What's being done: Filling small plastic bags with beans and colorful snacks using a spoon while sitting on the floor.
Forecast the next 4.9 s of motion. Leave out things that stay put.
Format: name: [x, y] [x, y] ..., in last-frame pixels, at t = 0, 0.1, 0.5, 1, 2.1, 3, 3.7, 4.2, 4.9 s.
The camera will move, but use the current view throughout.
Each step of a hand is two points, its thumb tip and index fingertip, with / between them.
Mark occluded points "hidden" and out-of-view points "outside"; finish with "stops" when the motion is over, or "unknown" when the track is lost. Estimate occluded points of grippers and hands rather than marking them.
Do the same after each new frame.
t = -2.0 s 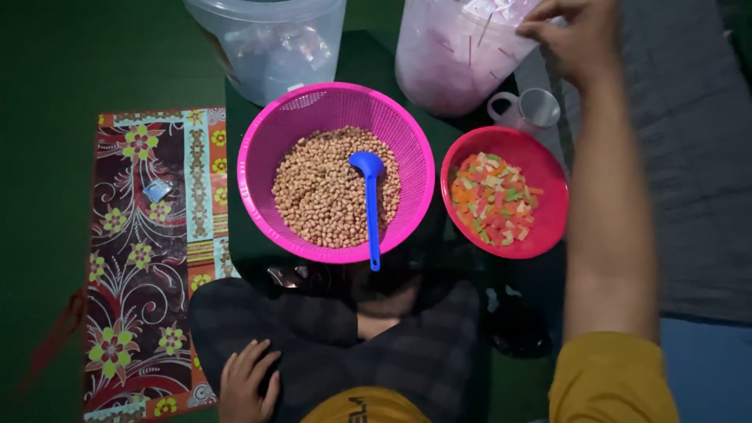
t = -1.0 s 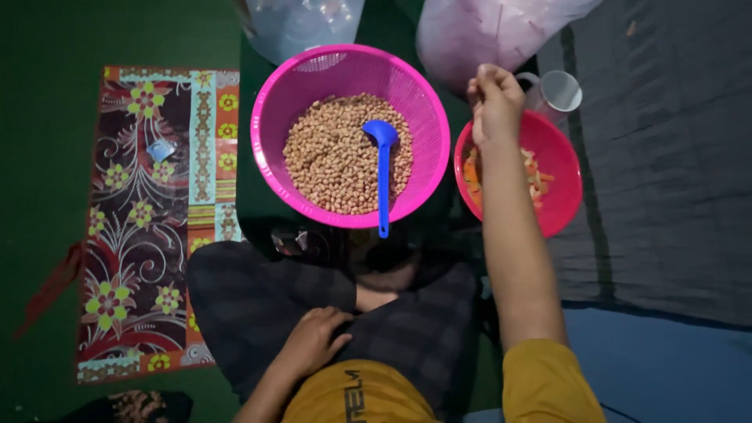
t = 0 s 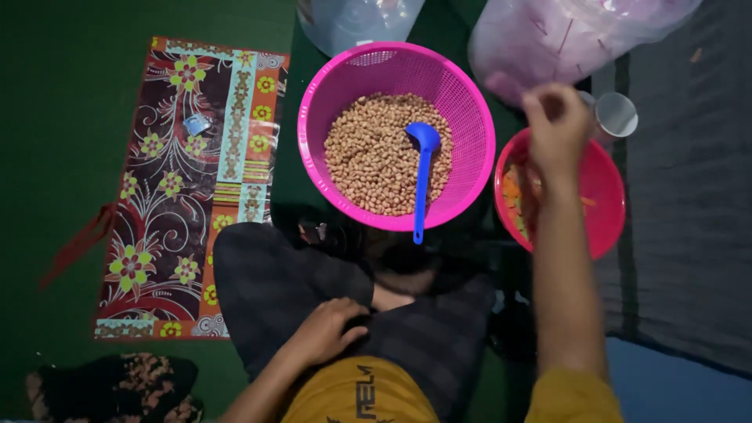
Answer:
blue plastic spoon: [423, 170] [423, 170] [423, 170] [423, 170] [423, 170] [423, 170] [439, 161] [457, 155] [440, 140]
small clear plastic bag: [529, 165] [525, 164] [432, 284] [402, 296] [393, 284] [365, 249] [349, 163] [364, 128] [367, 135]
left hand: [366, 328]/[368, 312] [369, 325]/[372, 308] [418, 286]/[419, 265] [400, 309]/[390, 303] [386, 305]/[393, 300] [372, 268]/[372, 261] [348, 161]/[348, 160] [364, 134]/[362, 133] [363, 139]/[365, 135]
right hand: [531, 101]/[531, 98] [538, 151]/[545, 151] [451, 290]/[454, 286] [388, 306]/[410, 297] [397, 292]/[417, 307] [410, 250]/[427, 208] [435, 189]/[435, 169] [507, 181]/[487, 164] [450, 189]/[446, 167]

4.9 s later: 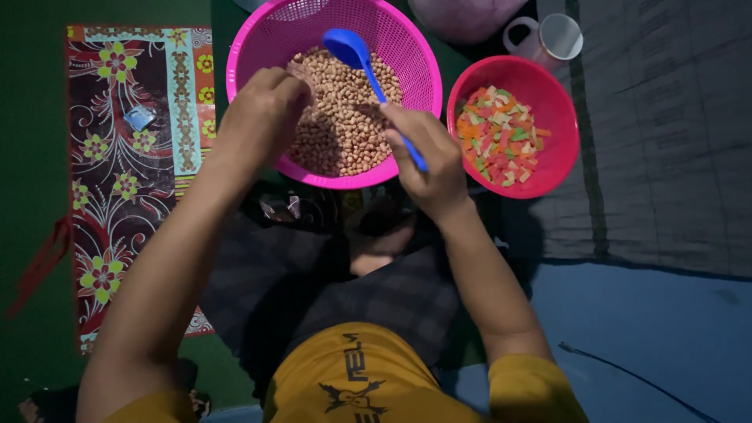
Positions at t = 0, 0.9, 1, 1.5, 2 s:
blue plastic spoon: [374, 85] [385, 116] stops
small clear plastic bag: [303, 94] [349, 208] [339, 216] [325, 237] [324, 248]
left hand: [300, 100]/[301, 95] [345, 217]/[344, 205] [333, 230]/[334, 219] [317, 241]/[317, 239] [315, 252]/[320, 245]
right hand: [391, 135]/[384, 112] [361, 212]/[355, 211] [355, 224]/[352, 223] [331, 237]/[334, 235] [329, 244]/[333, 252]

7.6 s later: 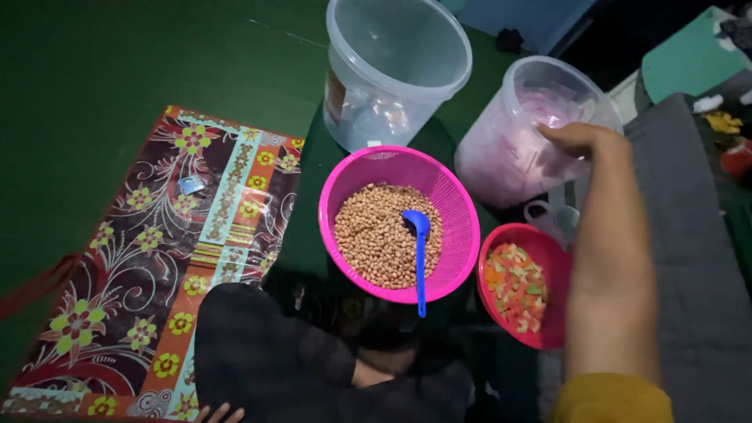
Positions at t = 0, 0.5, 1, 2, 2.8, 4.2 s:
blue plastic spoon: [421, 251] [421, 251] [421, 251] [421, 251] [421, 251] [436, 245]
small clear plastic bag: hidden [572, 153] [548, 260] [385, 365] [383, 363] [379, 227]
right hand: [535, 125]/[558, 129] [571, 151]/[573, 143] [580, 243]/[552, 269] [382, 369]/[398, 370] [390, 367]/[395, 377] [457, 272]/[454, 257]

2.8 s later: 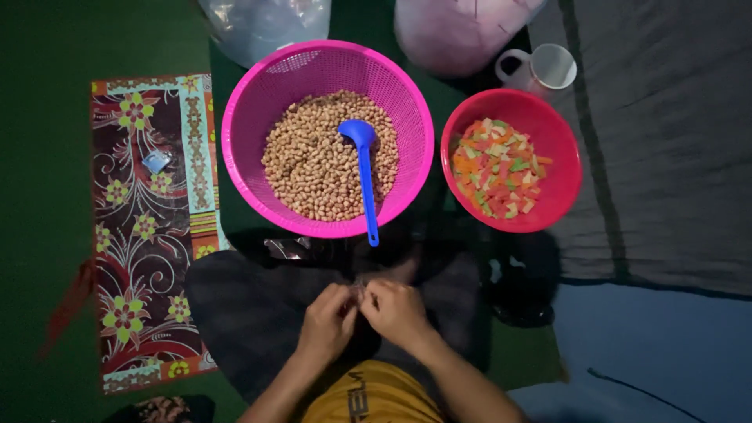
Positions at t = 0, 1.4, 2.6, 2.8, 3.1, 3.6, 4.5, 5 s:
blue plastic spoon: [365, 170] [373, 155] [356, 157] [368, 168] [367, 176] stops
small clear plastic bag: [357, 293] [276, 163] [313, 154] [310, 152] [317, 172] [334, 293] [327, 305] [320, 306]
left hand: [353, 304]/[357, 299] [278, 177]/[279, 175] [308, 167]/[308, 167] [301, 151]/[297, 149] [314, 189]/[319, 182] [329, 298]/[332, 290] [326, 310]/[329, 299] [318, 312]/[319, 299]
right hand: [367, 294]/[374, 302] [379, 189]/[371, 172] [377, 233]/[368, 211] [376, 219]/[365, 202] [381, 225]/[379, 189] [340, 297]/[341, 291] [331, 307]/[331, 304] [327, 312]/[327, 313]

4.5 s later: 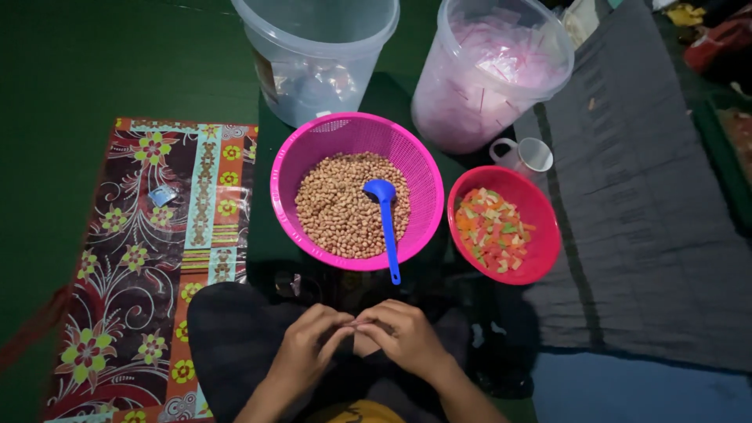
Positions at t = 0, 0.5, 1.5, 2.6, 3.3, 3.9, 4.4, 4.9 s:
left hand: [351, 330]/[353, 321] [341, 332]/[342, 321] [306, 328]/[300, 314] [350, 365]/[352, 360] [357, 365]/[366, 350] [365, 362]/[350, 369] [365, 350]/[363, 365] [364, 351]/[364, 367]
right hand: [358, 326]/[357, 324] [352, 331]/[352, 333] [398, 346]/[393, 335] [324, 371]/[321, 337] [327, 336]/[323, 348] [321, 326]/[319, 341] [328, 322]/[322, 349] [325, 321]/[319, 353]

